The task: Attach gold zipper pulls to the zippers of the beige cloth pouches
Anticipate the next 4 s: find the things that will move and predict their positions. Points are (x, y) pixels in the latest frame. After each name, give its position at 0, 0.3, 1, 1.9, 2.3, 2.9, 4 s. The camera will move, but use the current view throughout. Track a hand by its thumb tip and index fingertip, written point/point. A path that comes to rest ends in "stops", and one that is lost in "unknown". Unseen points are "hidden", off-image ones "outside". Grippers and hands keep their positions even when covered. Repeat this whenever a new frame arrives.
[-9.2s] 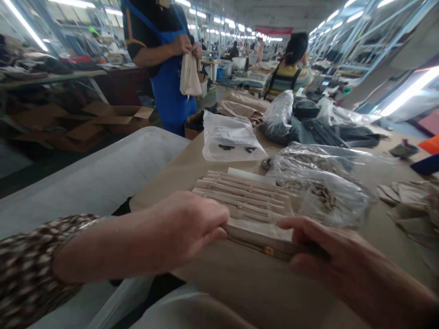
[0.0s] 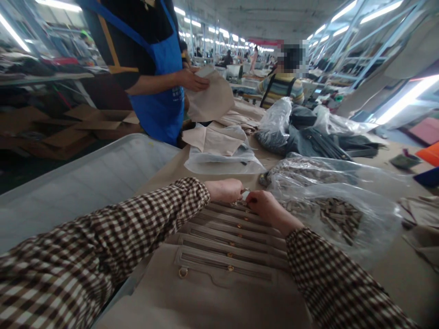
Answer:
bunch of gold zipper pulls with beige tabs: (241, 193) (235, 191) (238, 194) (240, 203) (233, 199) (238, 200) (240, 209)
left hand: (240, 198)/(237, 201) (236, 196)/(233, 198) (247, 191)/(244, 196) (243, 205)/(240, 209) (238, 199)/(234, 204) (245, 193)/(242, 200) (241, 212)/(238, 217)
right hand: (252, 203)/(246, 205) (250, 201)/(246, 203) (250, 193)/(250, 195) (254, 212)/(251, 215) (252, 207)/(250, 212) (251, 206)/(257, 210) (252, 216)/(249, 219)

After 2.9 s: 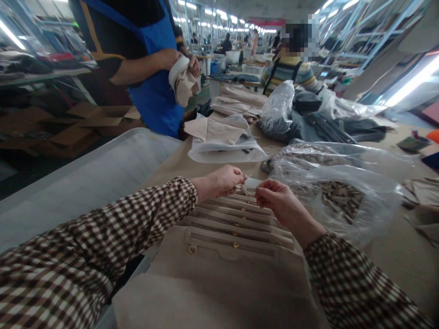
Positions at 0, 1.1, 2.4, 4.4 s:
bunch of gold zipper pulls with beige tabs: (241, 185) (243, 193) (237, 196) (232, 200)
left hand: (248, 178)/(245, 184) (244, 197)/(241, 201) (238, 200)/(235, 205) (250, 192)/(241, 200)
right hand: (253, 189)/(259, 192) (255, 200)/(252, 203) (250, 207)/(249, 211) (248, 194)/(249, 199)

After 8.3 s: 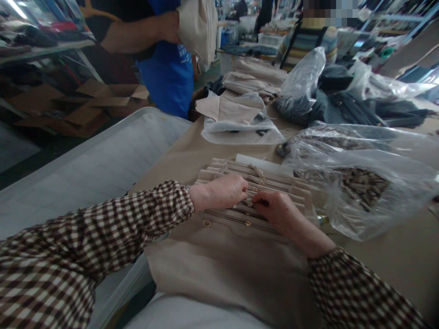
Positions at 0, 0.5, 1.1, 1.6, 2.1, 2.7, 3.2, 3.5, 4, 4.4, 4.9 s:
bunch of gold zipper pulls with beige tabs: (244, 194) (241, 190) (246, 193) (243, 204) (243, 208) (238, 205) (244, 205) (241, 205) (237, 202) (236, 197) hidden
left hand: (247, 195)/(240, 199) (244, 188)/(244, 192) (258, 188)/(253, 193) (247, 206)/(240, 210) (247, 208)/(239, 208) (241, 203)/(234, 206) (246, 203)/(240, 207) (245, 203)/(238, 207) (240, 202)/(234, 203) (246, 164)/(253, 185) unknown
right hand: (258, 204)/(252, 206) (249, 200)/(249, 202) (250, 195)/(250, 193) (254, 211)/(246, 214) (255, 212)/(252, 216) (254, 206)/(250, 214) (251, 212)/(242, 212) (252, 210)/(246, 214) (253, 209)/(249, 213) (228, 197)/(228, 198) (247, 202)/(246, 207)

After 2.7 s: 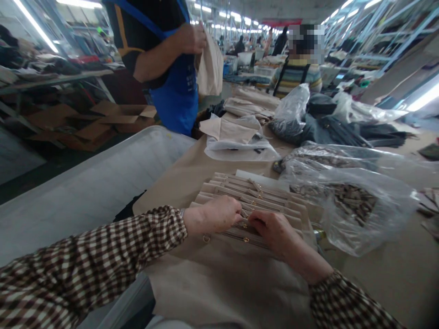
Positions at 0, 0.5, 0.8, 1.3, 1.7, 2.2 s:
left hand: (241, 214)/(235, 218) (246, 215)/(240, 218) (245, 215)/(239, 218) (240, 214)/(235, 215) (245, 178)/(252, 198) unknown
right hand: (253, 218)/(250, 226) (251, 224)/(242, 223) (252, 222)/(246, 225) (252, 220)/(248, 225) (230, 208)/(229, 209) (246, 213)/(246, 218)

